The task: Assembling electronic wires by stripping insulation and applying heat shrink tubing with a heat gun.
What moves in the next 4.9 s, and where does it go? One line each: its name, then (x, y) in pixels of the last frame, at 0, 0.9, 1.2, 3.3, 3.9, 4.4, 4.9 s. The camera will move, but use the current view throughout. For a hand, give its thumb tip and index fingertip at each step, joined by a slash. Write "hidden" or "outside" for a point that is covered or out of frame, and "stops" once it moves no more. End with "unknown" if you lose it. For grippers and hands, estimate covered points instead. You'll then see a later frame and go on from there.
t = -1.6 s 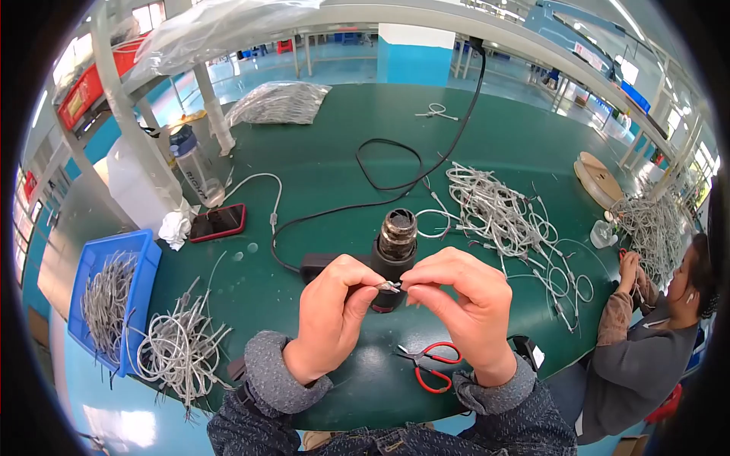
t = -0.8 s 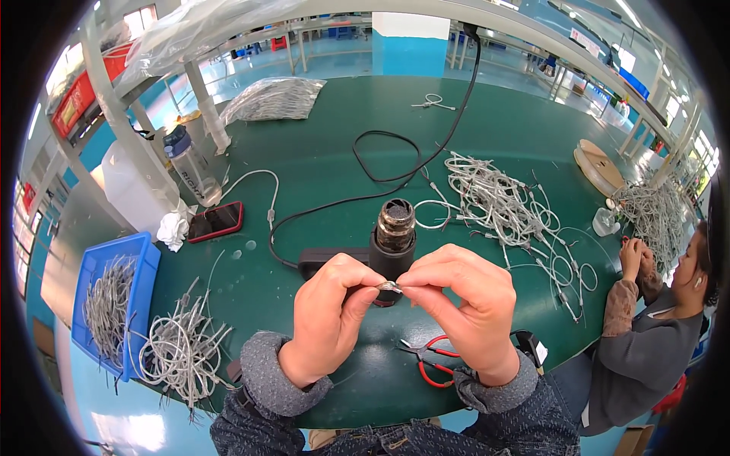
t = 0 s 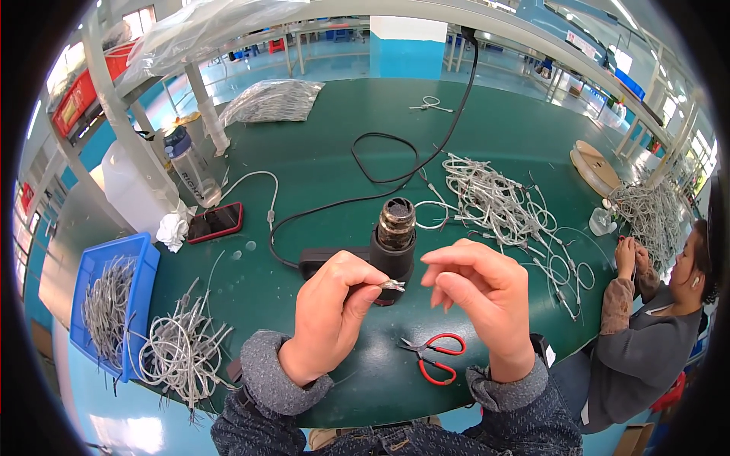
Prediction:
grey braided cable with connector: (389, 285) (375, 215) (344, 210) (380, 219) (374, 215) (372, 223) (376, 234)
red-handled scissors: (431, 356) (431, 356) (431, 356) (431, 356) (431, 362) (454, 296) (411, 299)
left hand: (384, 288)/(378, 278) (363, 221)/(363, 213) (332, 217)/(334, 210) (367, 225)/(367, 217) (360, 223)/(362, 216) (353, 233)/(357, 223) (357, 245)/(363, 234)
right hand: (444, 280)/(429, 264) (459, 296)/(453, 286) (457, 298)/(450, 288) (446, 305)/(438, 297) (450, 358)/(440, 343) (441, 323)/(434, 264) (393, 306)/(387, 268)

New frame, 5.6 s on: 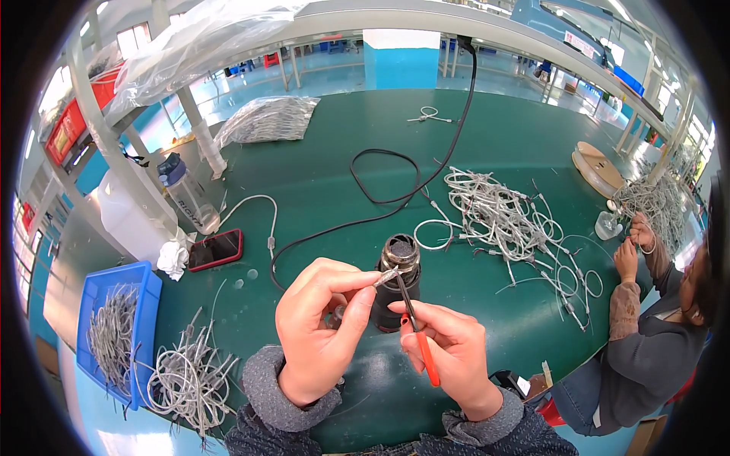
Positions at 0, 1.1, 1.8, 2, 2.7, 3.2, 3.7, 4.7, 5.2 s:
grey braided cable with connector: (384, 277) (387, 288) (383, 283) (382, 282) (388, 281) (393, 279) (360, 377) (346, 360) (349, 356)
red-handled scissors: (419, 335) (425, 338) (425, 336) (424, 336) (425, 334) (428, 331) (439, 331) (455, 329) (451, 330)
left hand: (368, 290)/(370, 275) (371, 292)/(375, 280) (367, 291)/(370, 276) (367, 291)/(370, 275) (372, 289)/(375, 275) (377, 291)/(380, 275) (365, 283)/(379, 258) (362, 271)/(358, 262) (365, 269)/(360, 264)
right hand: (403, 338)/(393, 301) (405, 347)/(398, 307) (408, 343)/(400, 306) (406, 344)/(398, 306) (407, 340)/(400, 303) (412, 334)/(405, 299) (423, 330)/(418, 297) (442, 331)/(436, 301) (437, 334)/(432, 304)

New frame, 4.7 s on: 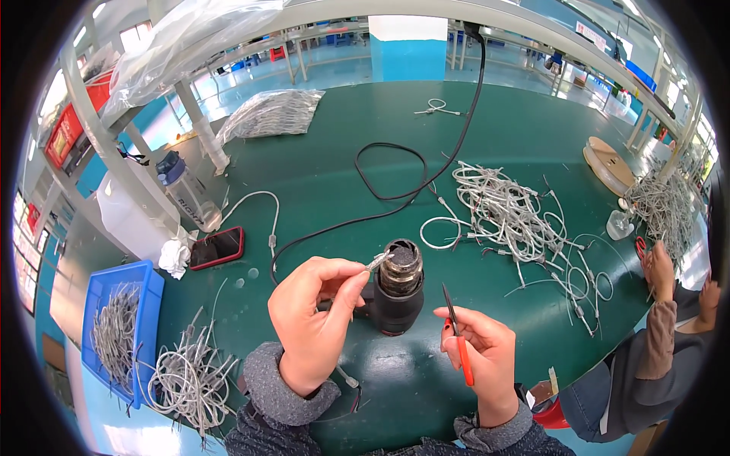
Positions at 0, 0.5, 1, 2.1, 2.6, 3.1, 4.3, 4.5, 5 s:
grey braided cable with connector: (341, 372) (344, 368) (345, 368) (341, 369) (339, 368) (357, 342) (380, 259) (380, 261) (340, 414)
red-handled scissors: (459, 340) (454, 340) (453, 340) (452, 340) (451, 340) (451, 340) (450, 340) (449, 342) (450, 367)
left hand: (360, 277)/(356, 268) (363, 276)/(358, 270) (364, 277)/(359, 270) (361, 269)/(364, 261) (362, 270)/(365, 261) (357, 269)/(360, 258) (364, 271)/(366, 259) (361, 273)/(362, 260) (306, 373)/(317, 361)

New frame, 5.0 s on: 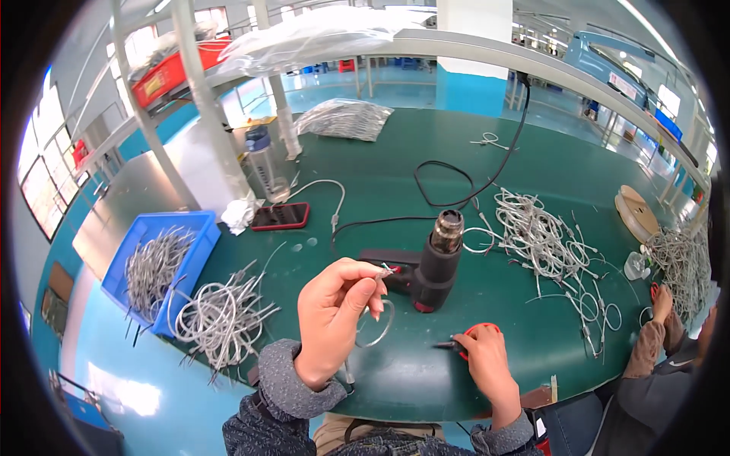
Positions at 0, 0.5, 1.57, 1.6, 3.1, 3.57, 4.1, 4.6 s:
grey braided cable with connector: (378, 336) (349, 427) (202, 320) (202, 320) hidden hidden hidden hidden
grey braided cable with connector: hidden hidden hidden hidden (579, 234) (631, 249) (368, 450) (381, 454)
left hand: (370, 279)/(380, 273) (294, 347)/(302, 341) (264, 338)/(259, 315) (270, 351)/(266, 328) (361, 395)/(364, 386) (372, 407)/(380, 396) (308, 369)/(311, 344) (348, 391)/(362, 386)
right hand: (472, 348)/(460, 335) (476, 335)/(470, 322) (482, 344)/(475, 331) (487, 345)/(480, 332) (607, 207)/(600, 199) (689, 256)/(679, 218) (465, 449)/(440, 453) (408, 408)/(393, 416)

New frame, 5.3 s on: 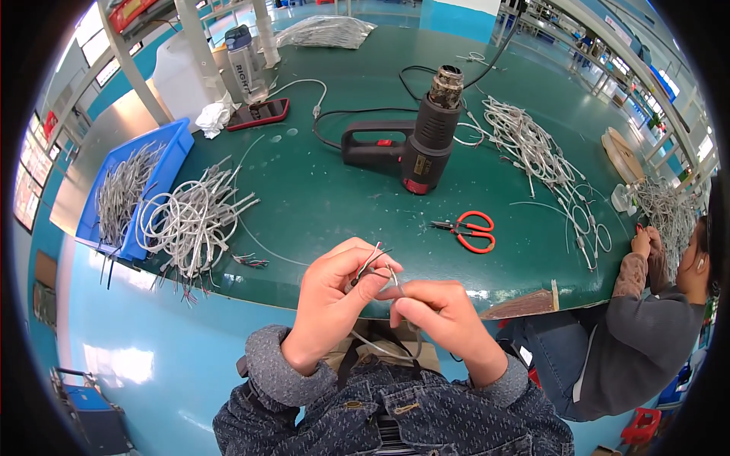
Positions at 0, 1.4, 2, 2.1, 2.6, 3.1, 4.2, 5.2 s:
left hand: (390, 273)/(395, 266) (374, 294)/(367, 284) (387, 308)/(369, 303) (386, 309)/(368, 303) (381, 309)/(373, 297) (380, 303)/(372, 292) (379, 320)/(372, 307) (378, 310)/(365, 293)
right hand: (397, 302)/(384, 308) (387, 313)/(389, 315) (387, 313)/(389, 321) (388, 314)/(390, 321) (388, 311)/(389, 320) (388, 312)/(388, 317) (385, 329)/(391, 329) (377, 315)/(383, 315)

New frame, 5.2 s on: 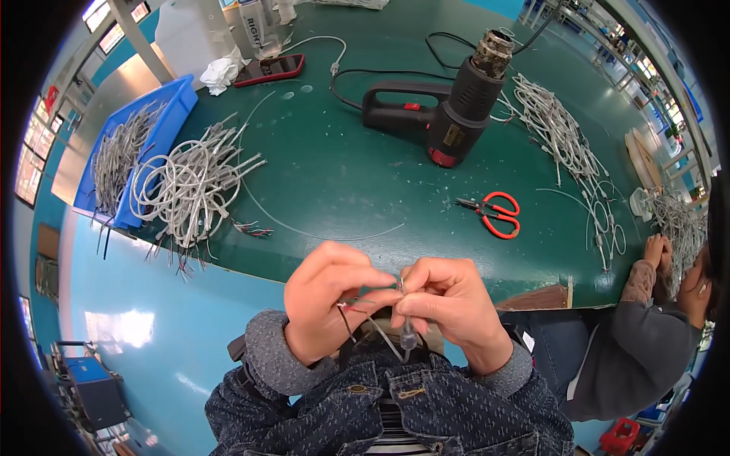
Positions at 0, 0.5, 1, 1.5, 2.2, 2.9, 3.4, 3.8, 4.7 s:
red-handled scissors: (492, 212) (492, 212) (492, 212) (492, 212) (492, 212) (492, 212) (486, 225) (444, 254) (428, 256)
grey braided cable with connector: (396, 350) (402, 350) (406, 349) (390, 348) (348, 351) (347, 311) (328, 297) (335, 293) (340, 293)
long clear heat shrink tube: (271, 217) (271, 217) (271, 217) (271, 217) (257, 212) (286, 169) (285, 151) (287, 146) (292, 145)
left hand: (399, 299)/(387, 280) (388, 274)/(393, 255) (384, 286)/(395, 268) (354, 269)/(355, 272) (370, 222)/(369, 240) (417, 232)/(418, 216) (402, 214)/(407, 218) (400, 207)/(402, 215) (406, 211)/(403, 217)
right hand: (396, 304)/(403, 305) (404, 282)/(390, 290) (398, 280)/(389, 292) (372, 270)/(371, 267) (404, 234)/(408, 230) (443, 227)/(441, 212) (506, 229)/(497, 205) (429, 255)/(433, 229) (413, 256)/(420, 231)

